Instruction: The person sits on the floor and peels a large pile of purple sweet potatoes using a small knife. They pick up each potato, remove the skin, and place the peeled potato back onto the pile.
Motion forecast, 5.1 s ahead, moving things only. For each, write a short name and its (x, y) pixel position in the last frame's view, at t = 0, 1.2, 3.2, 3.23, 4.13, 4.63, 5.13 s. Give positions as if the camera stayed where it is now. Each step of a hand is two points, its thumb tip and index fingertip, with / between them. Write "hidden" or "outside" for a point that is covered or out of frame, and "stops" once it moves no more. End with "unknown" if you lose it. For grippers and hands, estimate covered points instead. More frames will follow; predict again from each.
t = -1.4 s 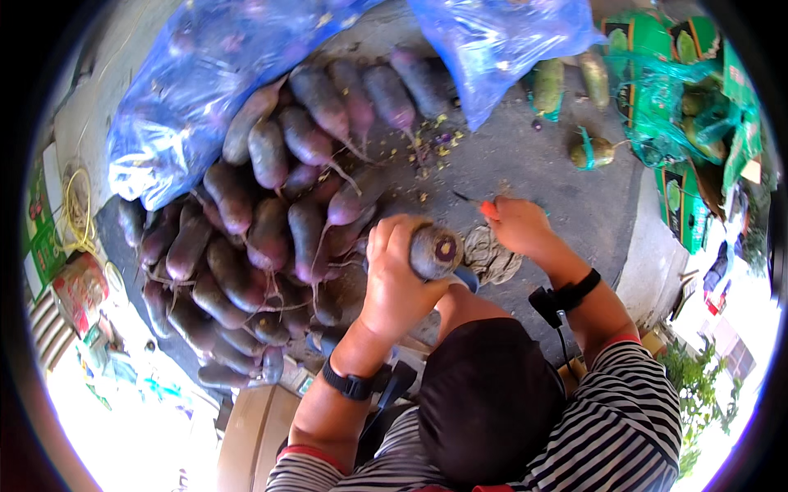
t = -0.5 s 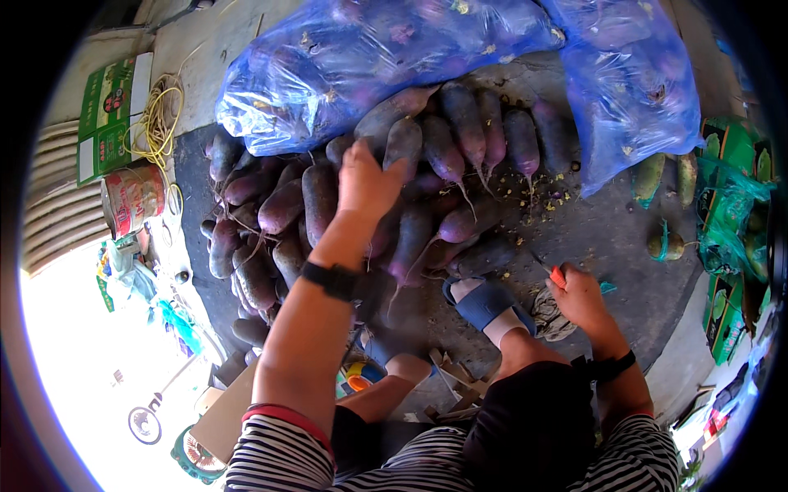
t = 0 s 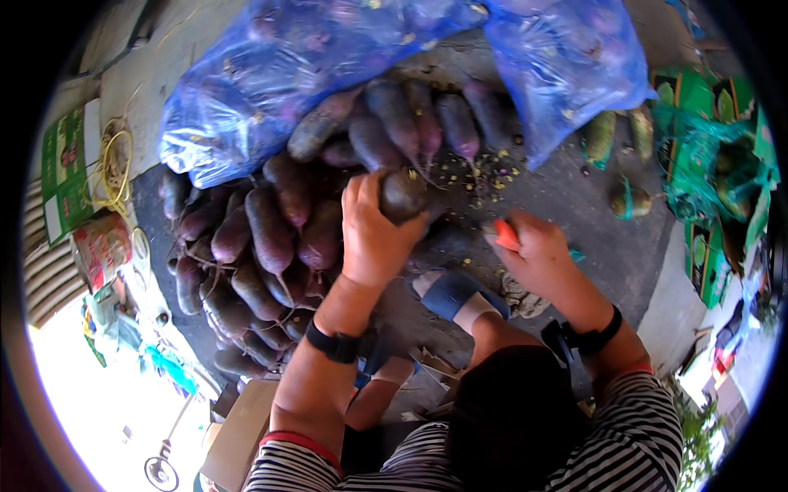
small orange-handled knife: (500, 232) (498, 242) (515, 260) (514, 259) (508, 248) (512, 249) (496, 229)
short purple root vegetable: (401, 196) (330, 234) (339, 221) stops
long muddy purple root vegetable: (321, 124) (321, 124) (473, 254) (473, 254) (299, 254) (301, 242) (301, 242)
purple root vegetable: (373, 141) (373, 141) (373, 141) (373, 141) (373, 141) (372, 143) (450, 212)
left hand: (416, 209)/(388, 170) (350, 262)/(322, 230) (485, 275)/(470, 226) (484, 274)/(469, 225) (313, 272)/(277, 237) (385, 129)/(353, 149) (455, 227)/(442, 185)
right hand: (495, 240)/(511, 234) (497, 251)/(512, 246) (519, 263)/(533, 258) (519, 263)/(532, 257) (508, 255)/(522, 253) (507, 257)/(519, 254) (504, 239)/(519, 229)

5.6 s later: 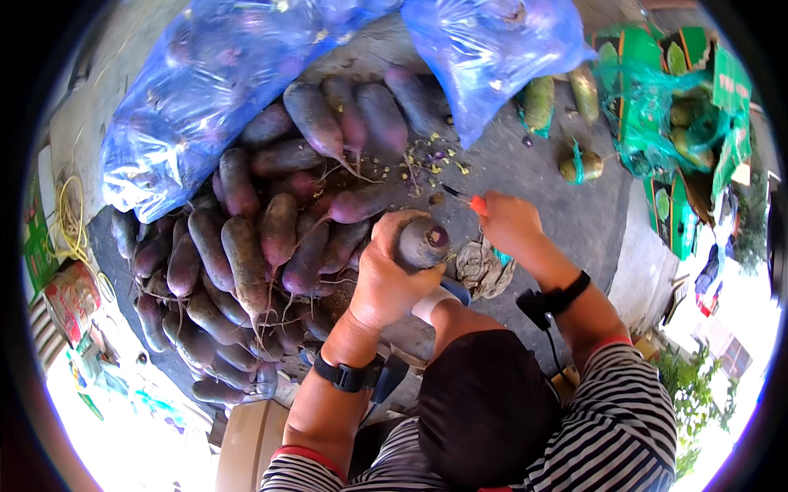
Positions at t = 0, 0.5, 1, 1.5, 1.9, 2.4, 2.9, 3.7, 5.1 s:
small orange-handled knife: (473, 202) (454, 224) (450, 221) (443, 207) (455, 204) (443, 230) (468, 218) (369, 119) (447, 227)
purple root vegetable: (421, 242) (317, 217) (354, 195) (391, 173) stops
large purple root vegetable: (314, 118) (314, 118) (314, 118) (326, 120) (362, 216) (401, 233) (316, 286) (206, 294) (206, 294)
dark purple root vegetable: (287, 157) (287, 157) (287, 157) (287, 157) (287, 157) (287, 157) (287, 157) (287, 157) (406, 227)
left hand: (435, 261)/(419, 213) (345, 233)/(315, 190) (371, 171)/(330, 147) (333, 126)/(335, 137) (402, 249)/(378, 196) (417, 255)/(391, 211) (361, 302)/(300, 259) (296, 191)/(288, 165) (415, 250)/(395, 206)
right hand: (475, 209)/(490, 207) (454, 233)/(468, 227) (446, 232)/(459, 225) (429, 220)/(428, 212) (445, 216)/(451, 202) (456, 232)/(467, 223) (464, 228)/(474, 218) (350, 143)/(359, 142) (455, 232)/(464, 223)

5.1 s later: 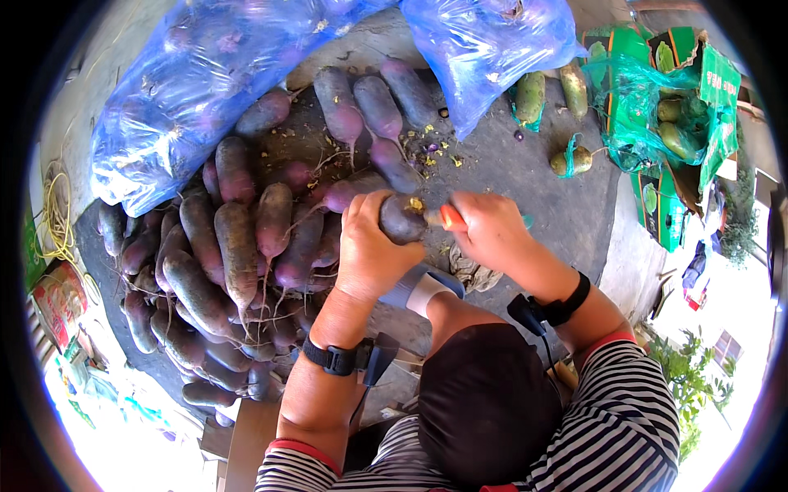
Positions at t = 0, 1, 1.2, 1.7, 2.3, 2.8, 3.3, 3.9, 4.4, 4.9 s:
small orange-handled knife: (443, 218) (441, 214) (427, 182) (407, 170) (417, 162) (406, 183) (429, 193) (414, 197) (442, 202) (419, 192)
dark purple root vegetable: (403, 218) (161, 327) (171, 327) (177, 331) (177, 331) (177, 331) (177, 331) (177, 331) (177, 331) hidden
plump purple root vegetable: (262, 112) (262, 112) (262, 112) (266, 110) (287, 108) (352, 187) (343, 203) (359, 220) (281, 313) (172, 320)
left hand: (412, 241)/(392, 196) (181, 333)/(136, 326) (193, 333)/(148, 323) (286, 127)/(260, 94) (307, 118)/(279, 101) (306, 198)/(337, 169) (291, 209)/(339, 180) (308, 217)/(355, 197) (285, 322)/(260, 278) (189, 319)/(148, 306)
right hand: (451, 223)/(460, 214) (436, 226)/(448, 216) (420, 193)/(430, 181) (393, 188)/(401, 183) (393, 176)/(401, 174) (402, 185)/(422, 188) (423, 204)/(437, 193) (428, 195)/(439, 187) (431, 208)/(445, 203) (413, 202)/(423, 190)

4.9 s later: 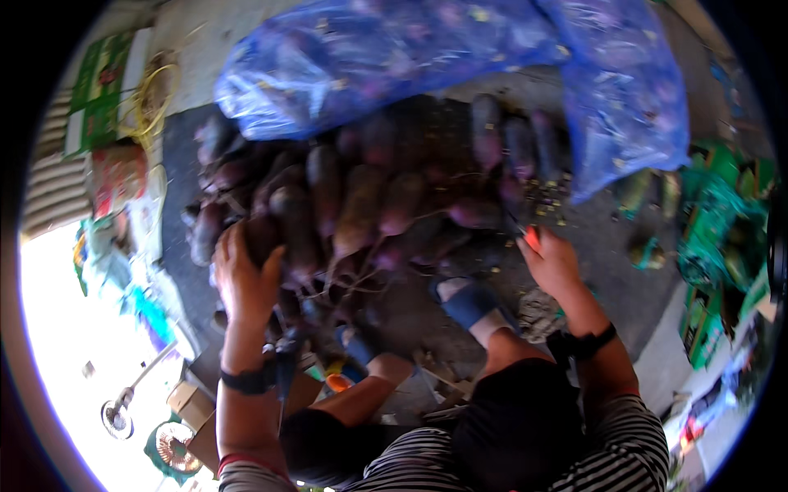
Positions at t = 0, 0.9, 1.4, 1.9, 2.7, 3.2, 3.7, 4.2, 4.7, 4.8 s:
small orange-handled knife: (528, 235) (478, 97) (480, 127) (522, 223) (541, 239) (528, 239) (523, 139) (555, 136) (549, 177) (540, 194)
purple root vegetable: (486, 132) (463, 131) (463, 125) (460, 199) (456, 271) (208, 258) (215, 252) (214, 263) stops
short purple root vegetable: (518, 148) (518, 148) (518, 148) (518, 148) (518, 148) (518, 148) (517, 145) (482, 159) stops
dark purple root vegetable: (547, 145) (547, 145) (547, 145) (547, 145) (547, 145) (547, 145) (547, 145) (546, 134) (518, 189) (515, 229)
left hand: (275, 251)/(239, 220) (407, 266)/(400, 249) (433, 248)/(430, 230) (488, 220)/(474, 198) (480, 296)/(453, 244) (225, 271)/(198, 262) (233, 264)/(211, 250) (322, 309)/(311, 289) (475, 271)/(482, 224) (499, 262)/(517, 210)
right hand: (521, 242)/(531, 235) (461, 112)/(481, 98) (448, 145)/(480, 139) (507, 230)/(513, 214) (537, 244)/(546, 240) (514, 244)/(527, 237) (518, 146)/(533, 140) (544, 149)/(560, 139) (528, 175)/(522, 181) (527, 196)/(514, 206)

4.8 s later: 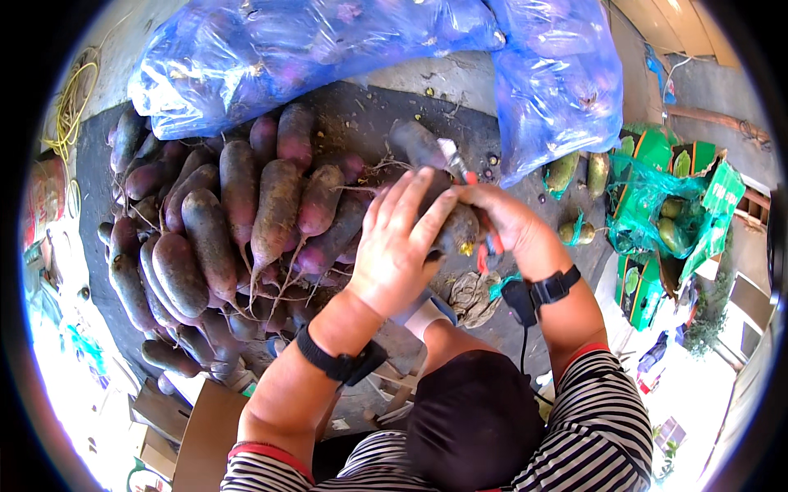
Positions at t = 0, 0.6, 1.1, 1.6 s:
small orange-handled knife: (468, 180) (469, 261) (481, 210) (455, 131)
dark purple root vegetable: (448, 219) (457, 248) (440, 266) (136, 362)
left hand: (430, 255)/(448, 198) (446, 268)/(430, 217) (451, 293)/(424, 239) (154, 341)/(133, 326)
right hand: (454, 183)/(439, 194) (475, 267)/(485, 261) (478, 215)/(486, 216) (441, 150)/(453, 129)

